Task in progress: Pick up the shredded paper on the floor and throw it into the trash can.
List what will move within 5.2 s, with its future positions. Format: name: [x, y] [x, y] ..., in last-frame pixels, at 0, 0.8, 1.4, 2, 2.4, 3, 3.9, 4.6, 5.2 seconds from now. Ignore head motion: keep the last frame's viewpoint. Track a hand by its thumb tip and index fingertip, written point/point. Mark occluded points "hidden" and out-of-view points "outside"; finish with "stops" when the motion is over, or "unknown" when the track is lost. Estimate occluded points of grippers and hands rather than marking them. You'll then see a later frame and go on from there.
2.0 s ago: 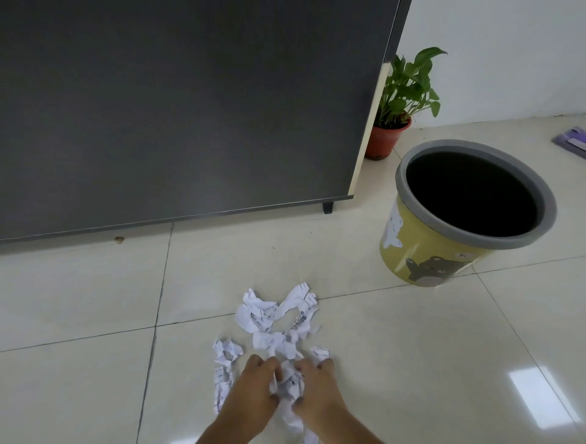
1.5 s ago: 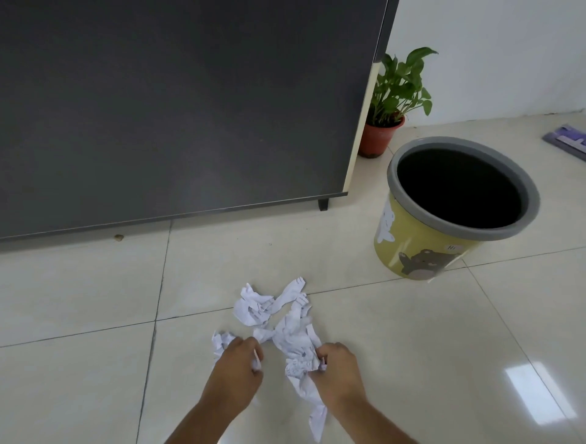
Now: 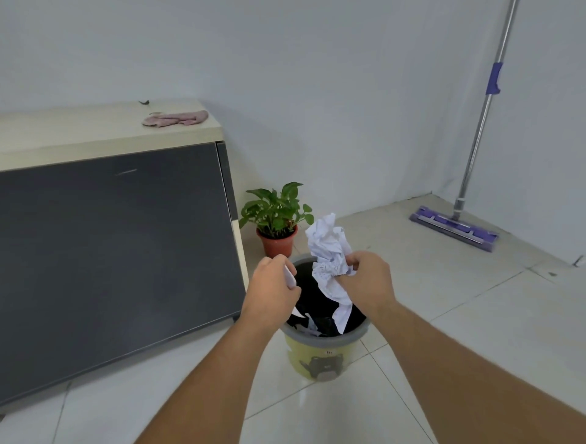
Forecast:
large bunch of crumpled white paper: [331, 261] [334, 291] hidden hidden hidden hidden hidden hidden hidden
bunch of white paper strips: outside outside outside outside outside [189, 354] [327, 283] hidden hidden
left hand: [291, 285]/[294, 276] [294, 313]/[299, 275] outside/[164, 410] outside outside [189, 356]/[189, 346] [312, 290]/[311, 278] [210, 339]/[202, 316] outside
right hand: [338, 271]/[338, 271] [332, 296]/[336, 274] [201, 419]/[206, 392] outside outside [220, 354]/[209, 345] [339, 289]/[334, 272] [248, 335]/[255, 311] outside

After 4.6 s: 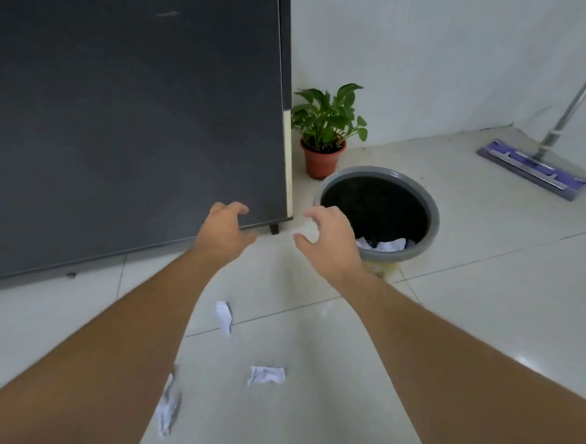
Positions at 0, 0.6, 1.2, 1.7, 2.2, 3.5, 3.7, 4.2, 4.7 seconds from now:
long crumpled white paper scrap: [168, 406] [168, 406] [193, 366] [262, 199] [380, 168] hidden hidden hidden hidden
short crumpled white paper scrap: [266, 374] [266, 374] [251, 348] [303, 206] [414, 172] hidden hidden hidden hidden
flat white paper strip: [224, 317] [224, 317] [224, 317] [224, 317] [224, 317] [224, 317] [220, 312] [225, 318] [333, 178]
left hand: [255, 233]/[246, 210] [177, 438]/[178, 379] [188, 378]/[190, 364] [255, 214]/[260, 204] [375, 184]/[376, 157] [228, 340]/[223, 304] [234, 341]/[235, 307] [224, 317]/[230, 303] [326, 171]/[332, 151]
right hand: [295, 233]/[304, 211] [257, 401]/[256, 366] [265, 355]/[257, 345] [316, 221]/[314, 203] [421, 190]/[420, 175] [247, 329]/[250, 310] [256, 335]/[259, 317] [258, 332]/[262, 312] [302, 287]/[307, 263]

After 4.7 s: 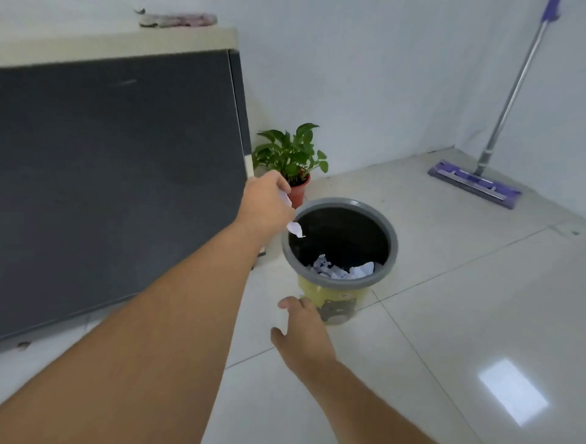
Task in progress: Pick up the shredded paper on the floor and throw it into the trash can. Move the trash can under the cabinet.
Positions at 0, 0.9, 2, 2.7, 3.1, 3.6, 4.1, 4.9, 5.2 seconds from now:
yellow trash can with grey rim: [339, 259] [339, 259] [339, 259] [338, 255] [341, 250] outside hidden hidden hidden
flat white paper strip: [292, 220] [347, 203] hidden hidden hidden hidden hidden hidden hidden
left hand: [287, 211]/[290, 193] [347, 194]/[346, 170] [299, 250]/[274, 229] [299, 255]/[295, 245] [299, 249]/[293, 238] outside unknown
right hand: [276, 326]/[280, 300] [371, 214]/[372, 193] [386, 243]/[400, 224] [385, 260]/[390, 249] [390, 253]/[395, 243] outside unknown

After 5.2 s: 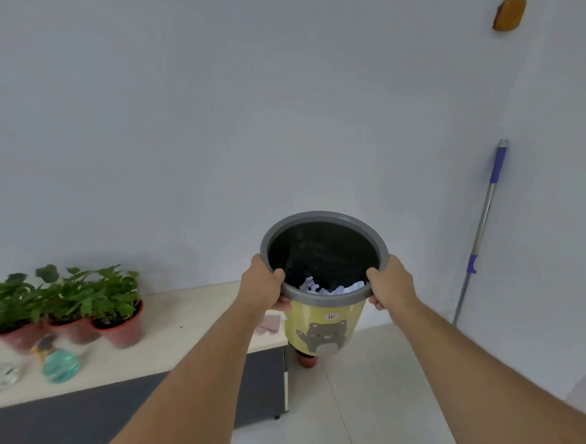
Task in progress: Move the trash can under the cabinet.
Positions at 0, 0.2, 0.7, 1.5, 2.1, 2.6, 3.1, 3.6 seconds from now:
yellow trash can with grey rim: [323, 281] [308, 285] [247, 309] [53, 382] outside outside outside outside
left hand: [279, 271]/[274, 263] [263, 278]/[257, 270] [197, 312]/[191, 301] outside outside outside outside outside
right hand: [370, 270]/[376, 263] [354, 272]/[359, 264] [296, 288]/[299, 277] [136, 342]/[146, 326] [10, 370]/[18, 350] outside outside/[92, 426] outside

